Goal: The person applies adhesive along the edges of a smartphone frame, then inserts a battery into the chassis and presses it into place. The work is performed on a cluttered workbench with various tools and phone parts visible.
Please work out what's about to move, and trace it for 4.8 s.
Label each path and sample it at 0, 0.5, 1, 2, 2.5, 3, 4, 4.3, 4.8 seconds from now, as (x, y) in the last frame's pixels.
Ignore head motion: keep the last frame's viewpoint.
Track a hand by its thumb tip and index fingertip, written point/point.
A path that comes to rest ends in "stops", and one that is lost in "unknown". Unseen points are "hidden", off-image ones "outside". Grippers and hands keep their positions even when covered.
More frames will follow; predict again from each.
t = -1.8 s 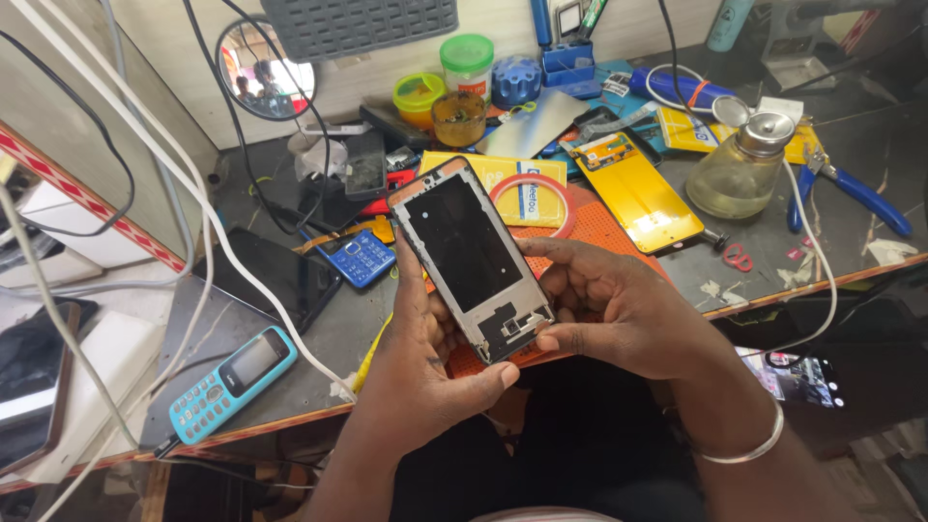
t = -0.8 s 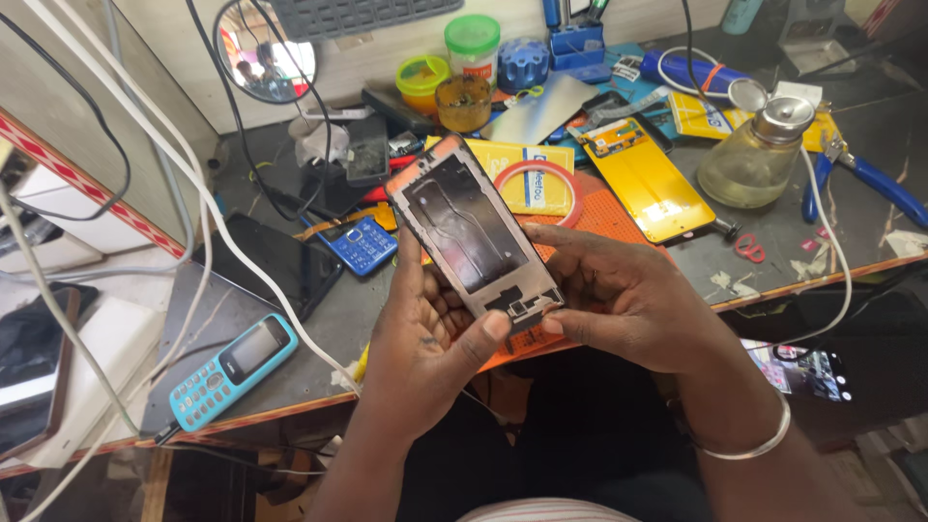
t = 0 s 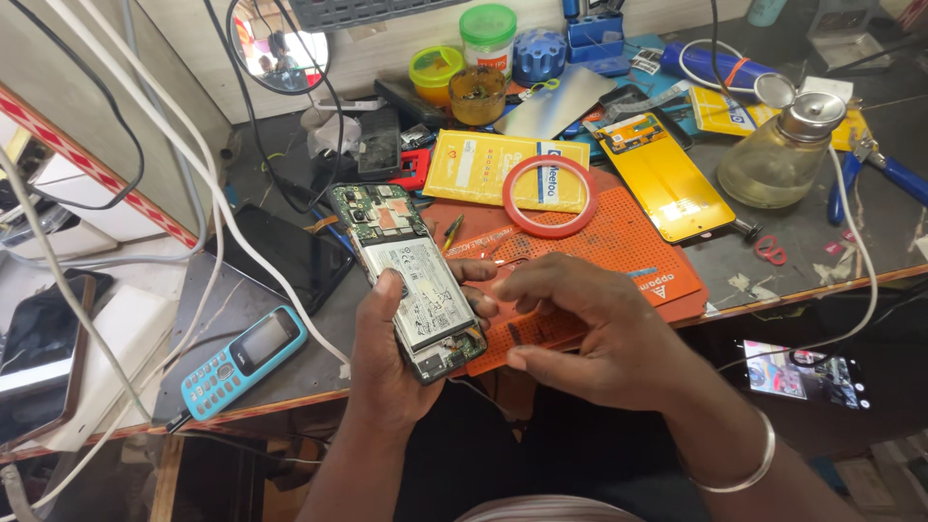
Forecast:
open smartphone chassis: (407, 280) (423, 280) (423, 285) (433, 277) (443, 281) (449, 281) (456, 284) (453, 284) (461, 286)
left hand: (380, 270)/(458, 249) (410, 289)/(478, 272) (403, 286)/(467, 268) (427, 292)/(487, 273) (439, 292)/(492, 278) (450, 302)/(498, 279) (461, 306)/(503, 278) (456, 305)/(499, 281) (463, 311)/(507, 279)
right hand: (517, 363)/(502, 293) (503, 364)/(503, 314) (504, 355)/(519, 339) (491, 387)/(503, 345) (494, 387)/(505, 348) (496, 388)/(506, 351) (495, 378)/(509, 355) (493, 379)/(504, 351) (501, 383)/(508, 362)

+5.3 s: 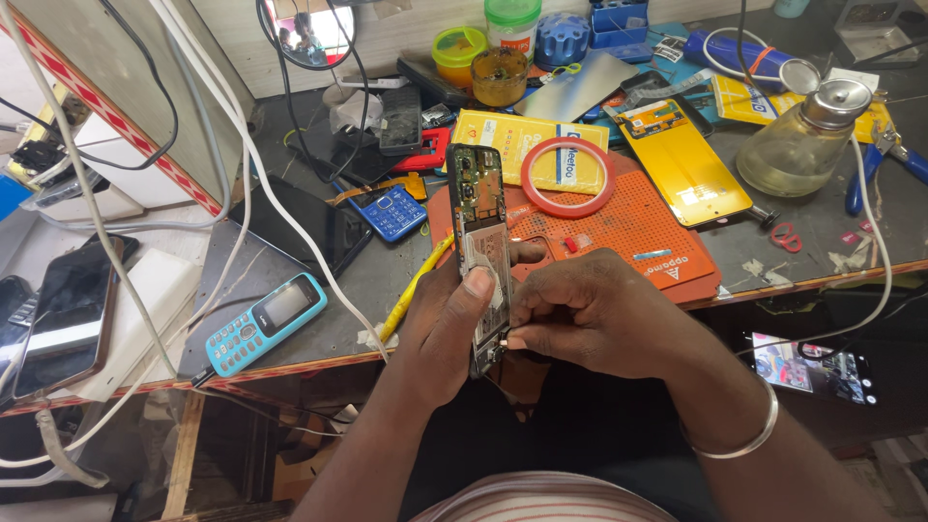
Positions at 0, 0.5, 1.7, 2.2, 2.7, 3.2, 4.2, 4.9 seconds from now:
open smartphone chassis: (480, 258) (475, 258) (492, 242) (493, 252) (493, 252) (493, 252) (488, 232) (490, 249)
X-51 adhesive tube: hidden hidden hidden outside outside (605, 515) (784, 329) (701, 223)
left hand: (478, 268)/(531, 250) (477, 268)/(524, 247) (462, 220)/(458, 196) outside outside outside/(633, 474) (546, 199)/(448, 141) (447, 198)/(530, 195)
right hand: (514, 347)/(529, 331) (515, 347)/(529, 331) (604, 303)/(615, 262) (539, 429)/(539, 413) (536, 427)/(528, 408) outside/(567, 465) (793, 416)/(779, 406) (705, 286)/(699, 239)

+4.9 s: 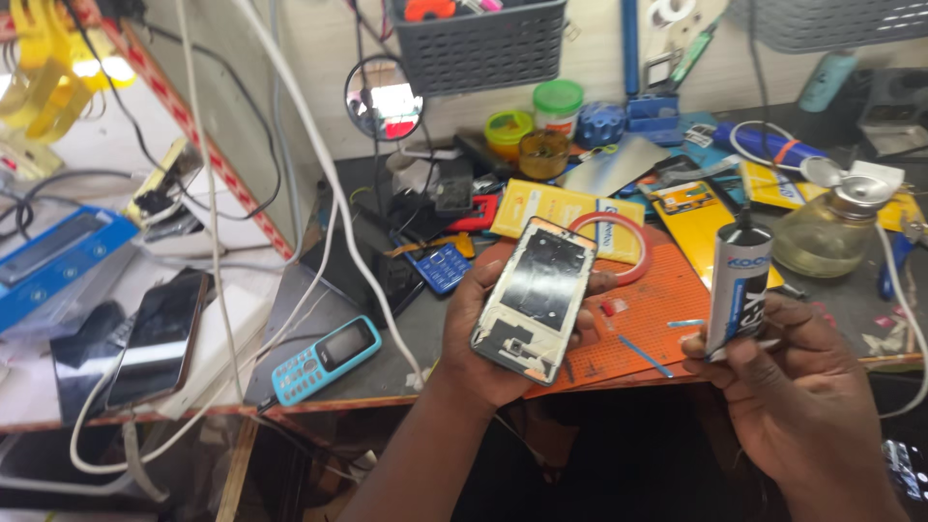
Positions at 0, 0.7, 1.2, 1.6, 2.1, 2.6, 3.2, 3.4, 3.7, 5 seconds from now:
open smartphone chassis: (535, 300) (562, 304) (565, 302) (567, 303) (566, 302) (568, 305) stops
X-51 adhesive tube: (740, 287) (583, 335) (582, 335) (587, 333) (585, 344) (588, 335) (588, 333) (589, 331) (594, 328) (609, 313)
left hand: (508, 251)/(582, 254) (519, 257)/(596, 265) (519, 257)/(595, 263) (520, 255)/(595, 269) (517, 256)/(594, 263) (523, 261)/(598, 274) (523, 257)/(601, 271) (524, 262)/(601, 273) stops
right hand: (743, 348)/(736, 304) (659, 338)/(671, 310) (658, 339)/(673, 309) (664, 336)/(682, 311) (658, 344)/(679, 312) (662, 339)/(679, 311) (660, 337)/(676, 306) (661, 337)/(675, 303) (664, 332)/(678, 306) (673, 322)/(688, 292)

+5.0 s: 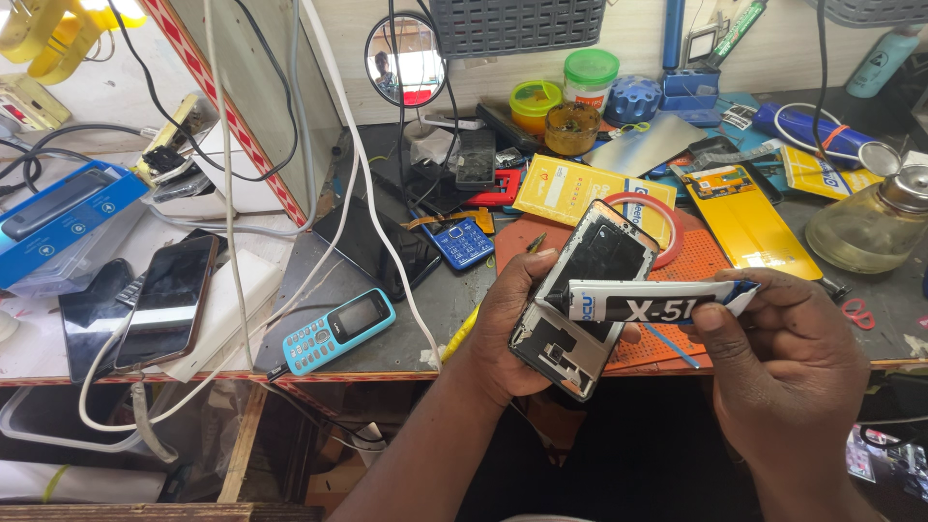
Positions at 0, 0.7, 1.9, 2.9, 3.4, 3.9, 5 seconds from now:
X-51 adhesive tube: (648, 302) (657, 287) (669, 272) (679, 259) (686, 249) (691, 245) (704, 229)
right hand: (709, 314)/(727, 283) (714, 301)/(733, 283) (722, 281)/(742, 273) (732, 268)/(752, 263) (736, 259)/(756, 259) (739, 253)/(757, 253) (747, 236)/(765, 241)

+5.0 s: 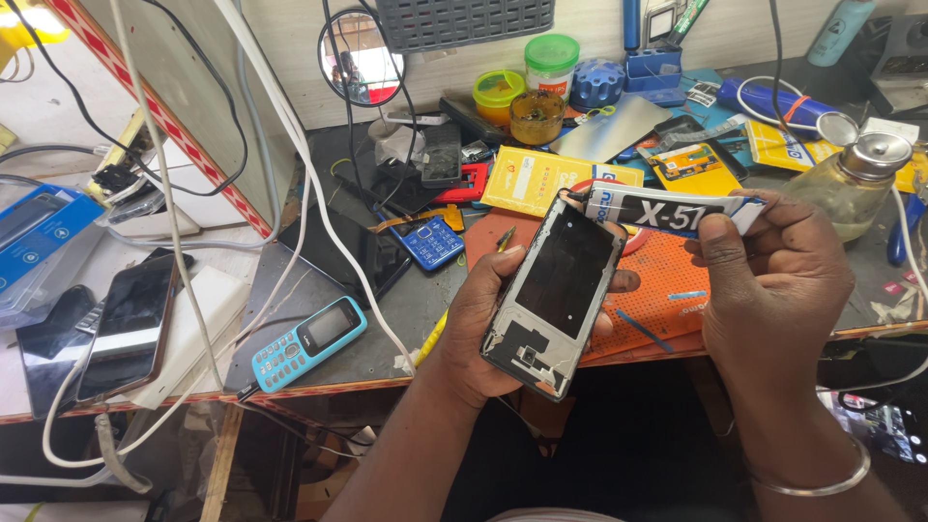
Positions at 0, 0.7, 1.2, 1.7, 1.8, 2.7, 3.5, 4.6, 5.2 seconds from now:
open smartphone chassis: (554, 296) (560, 290) (560, 289) (557, 290) (559, 290) (622, 356) (621, 353) (617, 330) (609, 318)
X-51 adhesive tube: (666, 212) (674, 208) (680, 214) (692, 224) (723, 225) (717, 287) (710, 281) (710, 285) (700, 296)
left hand: (519, 242)/(604, 242) (524, 241)/(608, 239) (525, 242)/(606, 235) (521, 242)/(605, 236) (522, 243)/(602, 237) (599, 382)/(596, 237) (600, 383)/(600, 236) (602, 368)/(581, 221) (597, 354)/(571, 210)
right hand: (708, 217)/(727, 220) (716, 217)/(739, 216) (723, 226)/(748, 220) (737, 239)/(757, 231) (774, 242)/(788, 230) (777, 308)/(794, 270) (765, 300)/(781, 264) (762, 312)/(787, 275) (749, 322)/(775, 292)

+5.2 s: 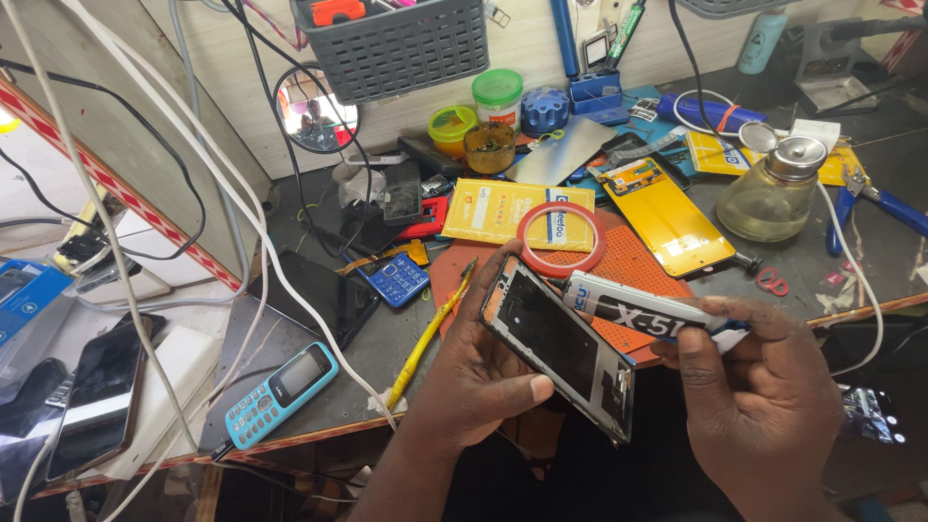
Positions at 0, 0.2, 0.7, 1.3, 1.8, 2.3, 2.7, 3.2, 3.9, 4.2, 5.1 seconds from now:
open smartphone chassis: (558, 347) (556, 345) (551, 338) (549, 335) (544, 329) (545, 329) (541, 328) (542, 327) (538, 320) (535, 308) (537, 376)
X-51 adhesive tube: (645, 313) (648, 318) (655, 327) (667, 338) (673, 340) (673, 340) (681, 351) (690, 359) (717, 377) (748, 367) (645, 348)
left hand: (547, 385)/(515, 243) (544, 383)/(513, 243) (540, 374)/(509, 242) (536, 368)/(502, 239) (532, 362)/(501, 240) (534, 362)/(499, 239) (530, 363)/(496, 238) (532, 362)/(495, 238) (530, 354)/(492, 236) (531, 347)/(476, 233) (561, 422)/(462, 339)
right hand: (692, 335)/(712, 303) (691, 340)/(716, 308) (697, 351)/(724, 319) (708, 362)/(736, 331) (715, 365)/(741, 336) (715, 366)/(740, 337) (725, 374)/(746, 348) (736, 381)/(759, 355) (766, 398)/(785, 373) (791, 393)/(818, 366) (694, 370)/(706, 333)

